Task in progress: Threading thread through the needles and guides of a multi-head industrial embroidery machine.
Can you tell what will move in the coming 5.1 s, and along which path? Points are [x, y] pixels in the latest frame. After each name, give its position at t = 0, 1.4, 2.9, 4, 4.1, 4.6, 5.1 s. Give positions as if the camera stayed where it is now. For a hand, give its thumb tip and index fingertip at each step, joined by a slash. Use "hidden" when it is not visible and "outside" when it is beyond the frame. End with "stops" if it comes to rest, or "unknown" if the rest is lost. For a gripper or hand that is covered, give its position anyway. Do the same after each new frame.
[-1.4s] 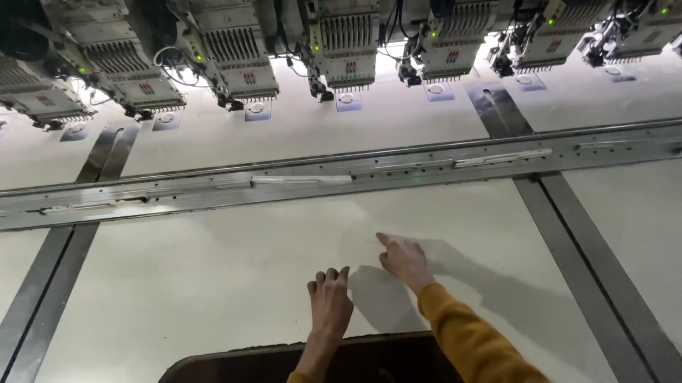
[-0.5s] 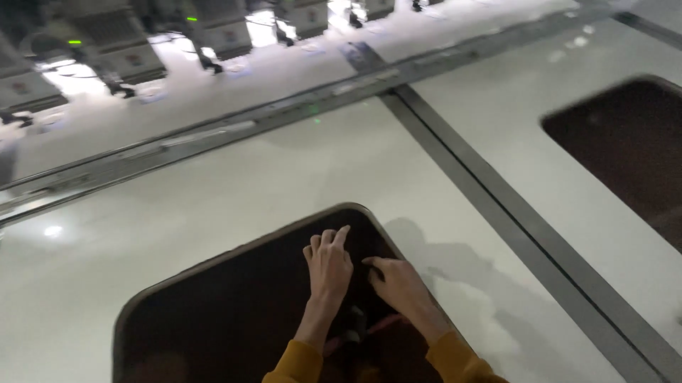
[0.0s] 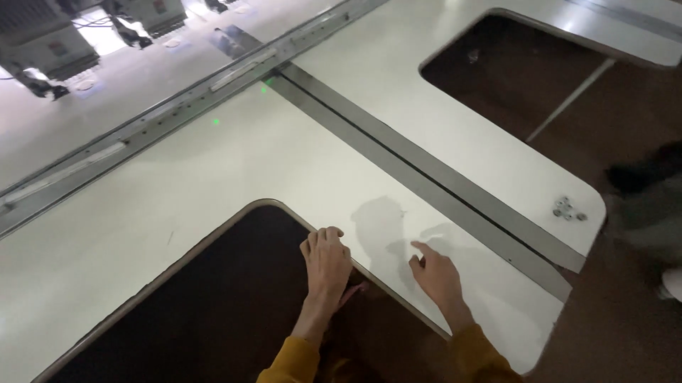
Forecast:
left hand: [339, 248]/[341, 237] [185, 217]/[193, 233] outside outside outside outside outside
right hand: [414, 259]/[412, 245] [201, 216]/[205, 212] outside outside outside outside outside

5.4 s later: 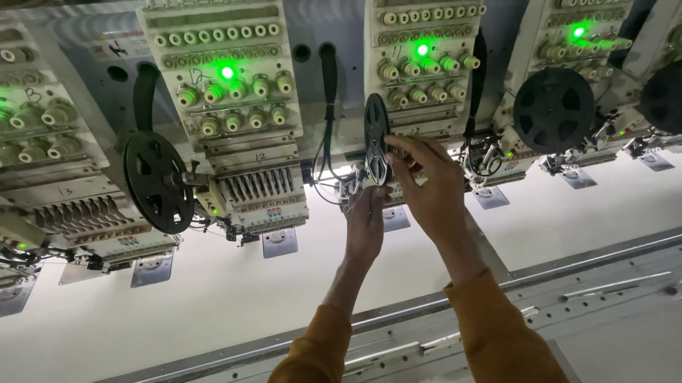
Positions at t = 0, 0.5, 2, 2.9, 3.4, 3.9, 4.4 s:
black spoked reel: [376, 139] [377, 137] [375, 135] [390, 147] stops
left hand: [378, 189]/[391, 191] [386, 191]/[391, 188] [376, 181]/[376, 180] [255, 277]/[259, 269] [248, 291]/[233, 275] [252, 265]/[241, 253] [252, 266]/[240, 253]
right hand: [389, 155]/[387, 139] [384, 162]/[389, 131] [384, 155]/[387, 119] [337, 218]/[322, 214] [258, 294]/[268, 275] [267, 259]/[269, 254] [261, 239]/[265, 238]

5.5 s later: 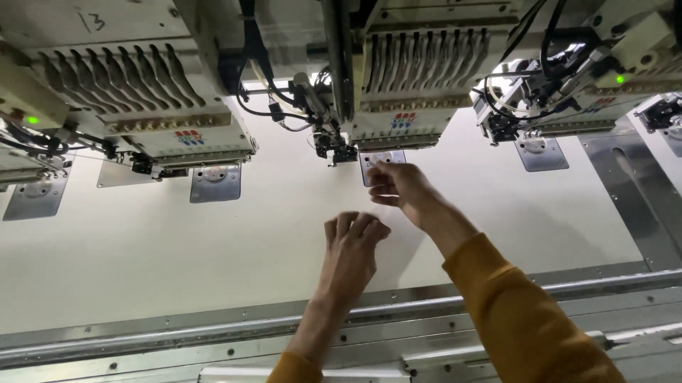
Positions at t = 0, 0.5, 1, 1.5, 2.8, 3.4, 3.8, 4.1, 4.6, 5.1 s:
left hand: [374, 235]/[386, 233] [366, 213]/[374, 210] [360, 205]/[366, 201] [354, 195]/[359, 194] [384, 196]/[391, 196] [416, 224]/[427, 226] [391, 196]/[401, 203] [371, 188]/[383, 195] [343, 193]/[353, 194] [366, 202]/[379, 198]
right hand: [378, 160]/[369, 172] [358, 144]/[355, 145] [363, 159]/[362, 161] [408, 176]/[406, 168] [403, 245]/[394, 237] [404, 144]/[402, 147] [401, 150]/[399, 154] [391, 163]/[392, 168] [380, 183]/[377, 182] [403, 204]/[391, 205]

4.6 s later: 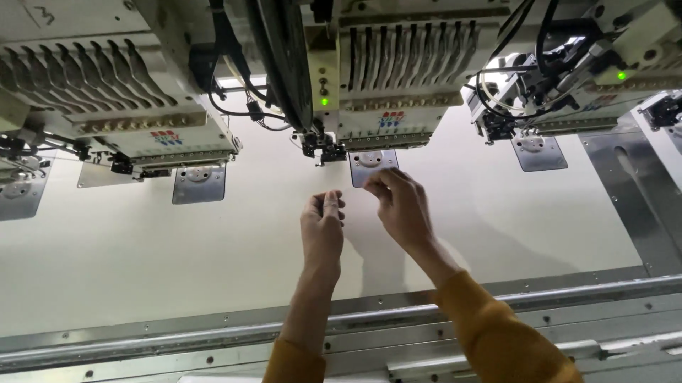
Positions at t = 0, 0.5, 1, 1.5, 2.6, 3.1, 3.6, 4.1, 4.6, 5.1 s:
left hand: [330, 194]/[340, 195] [353, 204]/[367, 199] [363, 205]/[375, 201] [346, 215]/[359, 211] [382, 254]/[390, 257] [348, 228]/[356, 227] [311, 188]/[317, 187] [307, 151]/[309, 165] [313, 154]/[311, 164] [296, 147]/[299, 159]
right hand: [368, 184]/[365, 183] [392, 206]/[379, 207] [355, 145]/[355, 147] [371, 166]/[368, 164] [370, 165]/[357, 164] [353, 145]/[352, 149] [337, 188]/[329, 183] [319, 157]/[312, 144] [290, 158]/[310, 146] [284, 131]/[293, 143]

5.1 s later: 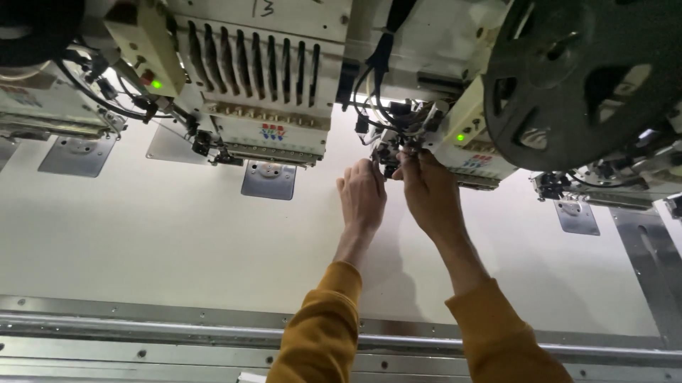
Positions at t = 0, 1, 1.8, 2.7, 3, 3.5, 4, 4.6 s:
left hand: [378, 166]/[375, 177] [378, 166]/[376, 179] [376, 165]/[374, 178] [376, 197]/[375, 210] [449, 275]/[445, 299] outside unknown
right hand: [405, 152]/[397, 164] [388, 148]/[402, 174] [383, 143]/[405, 176] [415, 263]/[403, 240] [421, 322]/[397, 289] outside unknown

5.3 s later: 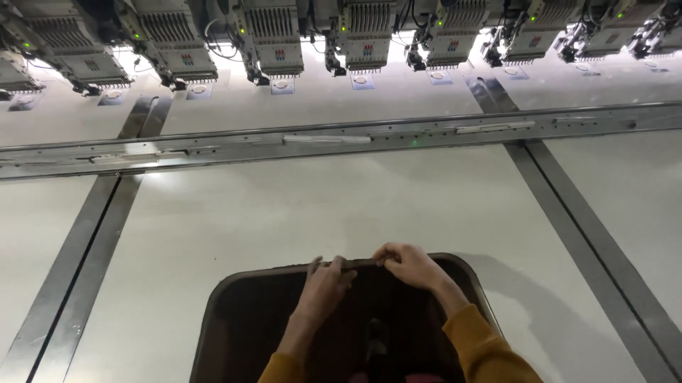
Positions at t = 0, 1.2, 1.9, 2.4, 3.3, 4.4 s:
left hand: [353, 274]/[349, 270] [390, 40]/[390, 36] [422, 18]/[418, 18] [421, 17]/[420, 19] [416, 21]/[416, 25] [337, 76]/[339, 86]
right hand: [389, 262]/[373, 261] [414, 17]/[414, 11] outside outside outside [368, 80]/[366, 81]

